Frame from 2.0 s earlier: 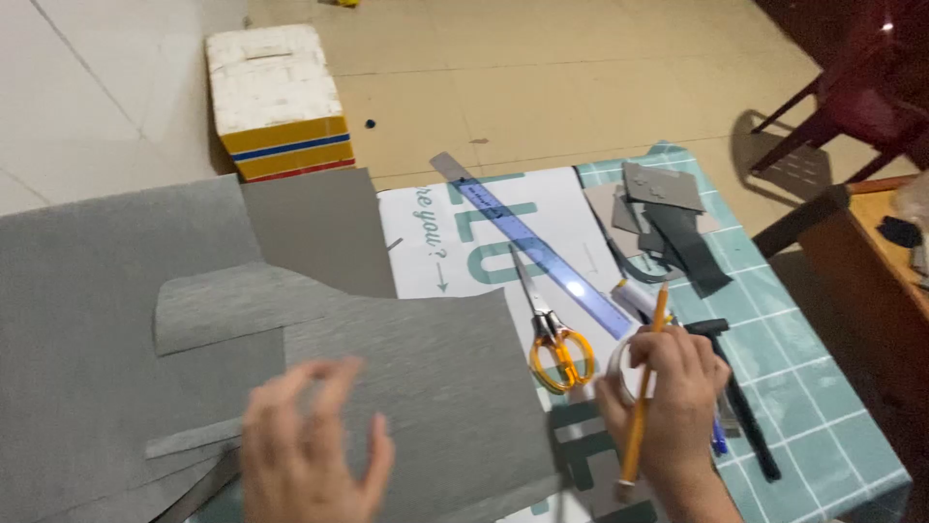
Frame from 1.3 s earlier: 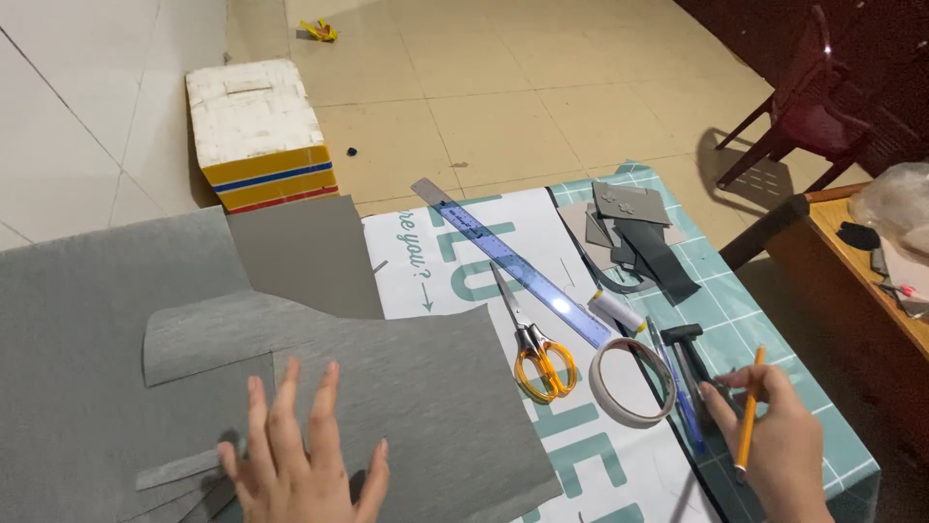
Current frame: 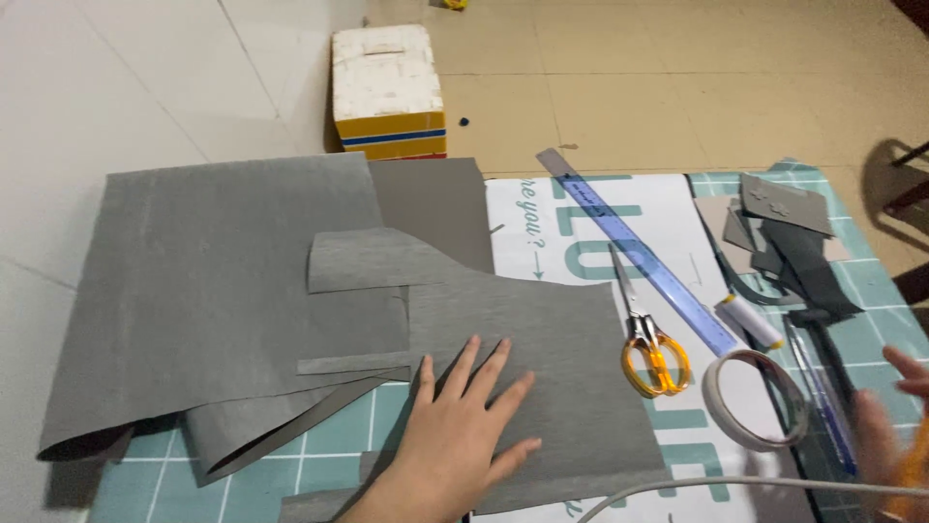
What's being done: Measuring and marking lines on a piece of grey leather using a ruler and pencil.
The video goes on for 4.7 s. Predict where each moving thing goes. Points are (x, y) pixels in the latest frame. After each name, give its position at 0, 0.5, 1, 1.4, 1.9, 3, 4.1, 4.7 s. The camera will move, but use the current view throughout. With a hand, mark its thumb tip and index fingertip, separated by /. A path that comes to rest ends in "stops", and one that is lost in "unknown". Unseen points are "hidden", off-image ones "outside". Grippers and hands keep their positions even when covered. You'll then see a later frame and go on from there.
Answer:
orange pencil: (916, 453) (598, 383) (496, 370) (528, 359) (735, 299) (742, 252) (782, 375) (721, 402)
translucent blue ruler: (637, 251) (637, 251) (637, 251) (637, 251) (637, 251) (633, 239) (627, 292) (494, 377)
cut piece of grey leather: (515, 385) (504, 391) (509, 388) (506, 381) (525, 375) (525, 377) (528, 401) (528, 401)
left hand: (538, 443)/(532, 384) (526, 470)/(516, 392) (495, 466)/(490, 404) (487, 449)/(481, 432) (494, 438)/(492, 412) (494, 430)/(493, 401) (537, 418)/(519, 356) (460, 356)/(480, 346)
right hand: (867, 393)/(891, 373) (556, 368)/(545, 330) (482, 384)/(470, 346) (511, 372)/(512, 342) (693, 305)/(699, 290) (682, 309)/(702, 300) (750, 398)/(770, 386) (667, 423)/(708, 414)

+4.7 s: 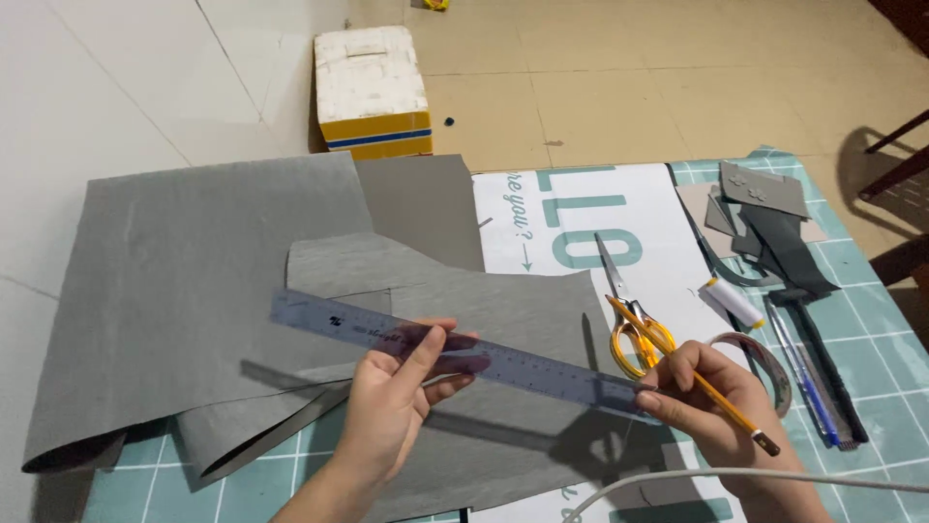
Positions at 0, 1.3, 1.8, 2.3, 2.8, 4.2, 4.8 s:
orange pencil: (692, 375) (753, 250) (719, 278) (679, 286) (642, 386) (623, 327) (706, 355)
translucent blue ruler: (464, 353) (425, 328) (417, 336) (440, 355) (485, 304) (491, 337) (558, 324)
orange-handled scissors: (627, 309) (627, 309) (627, 309) (623, 282) (632, 284) stops
cut piece of grey leather: (501, 385) (501, 385) (501, 385) (501, 385) (501, 385) (465, 391) (461, 376)
left hand: (432, 335)/(454, 327) (385, 312)/(410, 301) (408, 318)/(425, 313) (431, 334)/(447, 329) (492, 403)/(492, 340) (515, 478)/(511, 467) (488, 443)/(494, 355)
right hand: (642, 398)/(680, 387) (715, 265)/(726, 261) (669, 318)/(691, 307) (637, 312)/(662, 313) (586, 395)/(602, 360) (572, 385)/(598, 350) (640, 396)/(675, 373)

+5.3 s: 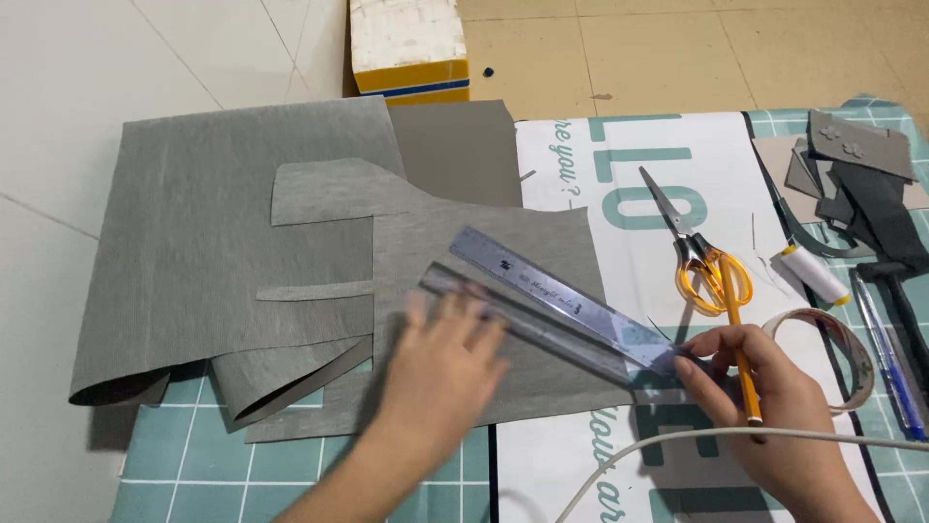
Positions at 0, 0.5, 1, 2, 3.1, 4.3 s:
orange pencil: (740, 343) (691, 342) (676, 346) (728, 344) (696, 335) (715, 406)
translucent blue ruler: (602, 320) (563, 372) (553, 381) (598, 387) (567, 377) (575, 455)
cut piece of grey leather: (479, 305) (466, 324) stops
left hand: (504, 363)/(495, 318) (570, 468)/(563, 448) (584, 459)/(591, 426) (550, 413)/(547, 376) (571, 463)/(582, 414) (575, 500)/(582, 481)
right hand: (678, 377)/(693, 359) (640, 388)/(656, 375) (620, 400)/(642, 374) (667, 377)/(691, 379) (638, 372)/(661, 362) (657, 480)/(683, 441)

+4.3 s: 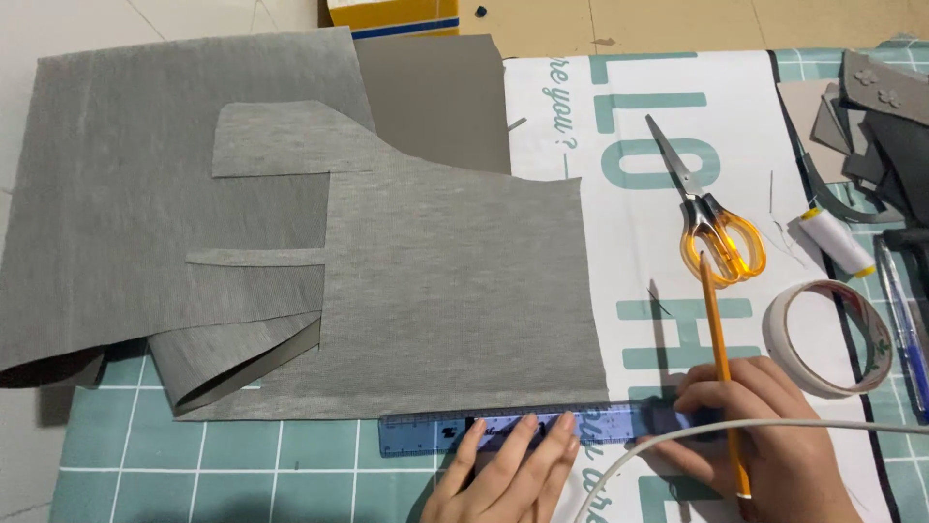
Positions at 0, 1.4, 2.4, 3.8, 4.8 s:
orange pencil: (724, 378) (724, 387) (767, 397) (753, 395) (759, 395)
translucent blue ruler: (566, 426) (585, 426) (663, 416) (682, 417) (683, 415)
left hand: (563, 473)/(571, 455) (565, 480)/(581, 463) (577, 475)/(590, 459) (582, 486)/(594, 470) (583, 490)/(597, 467)
right hand: (654, 453)/(686, 414) (650, 468)/(682, 433) (703, 469)/(728, 446) (687, 466)/(705, 430) (689, 461)/(710, 432)

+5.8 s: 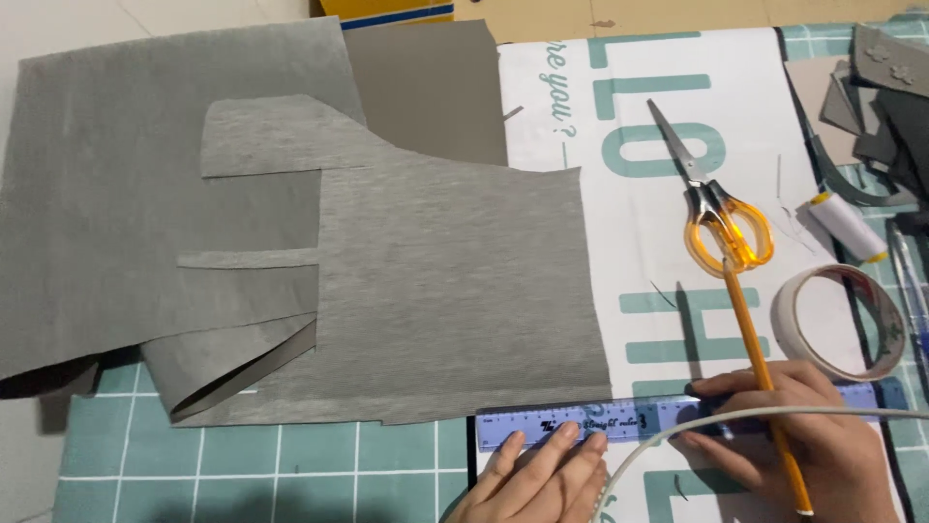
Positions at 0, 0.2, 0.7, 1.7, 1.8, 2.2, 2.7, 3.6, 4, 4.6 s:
orange pencil: (766, 388) (766, 388) (768, 391) (755, 400) (754, 401) (757, 399) (760, 396) (763, 394) (791, 394) (625, 375)
left hand: (589, 486)/(600, 468) (585, 487)/(598, 471) (585, 484)/(602, 469) (594, 474)/(593, 461) (594, 473)/(592, 460) (595, 476)/(592, 451) (585, 481)/(600, 466) (590, 476)/(600, 462) (600, 476)/(601, 463) (606, 489)/(606, 473)
right hand: (695, 464)/(717, 429) (695, 458)/(721, 429) (699, 460)/(725, 430) (687, 460)/(716, 453) (687, 461)/(716, 449) (693, 461)/(716, 445) (696, 464)/(719, 436) (699, 459)/(711, 431) (735, 452)/(734, 425) (563, 344)/(591, 389)

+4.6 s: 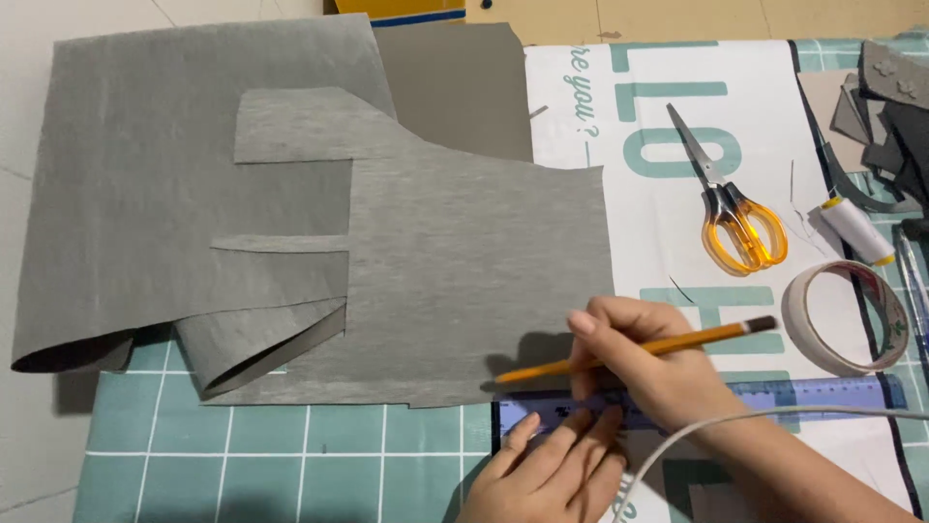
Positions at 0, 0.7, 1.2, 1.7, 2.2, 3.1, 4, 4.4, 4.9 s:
orange pencil: (633, 353) (641, 359) (617, 337) (613, 334) (695, 342) (785, 337) (648, 366) (645, 370) (760, 356)
right hand: (574, 323)/(599, 367) (581, 326)/(591, 381) (523, 346)/(579, 379) (491, 374)/(541, 390) (565, 374)/(611, 388) (654, 355)/(697, 375) (519, 372)/(571, 395) (519, 377)/(564, 398) (625, 359)/(677, 386)

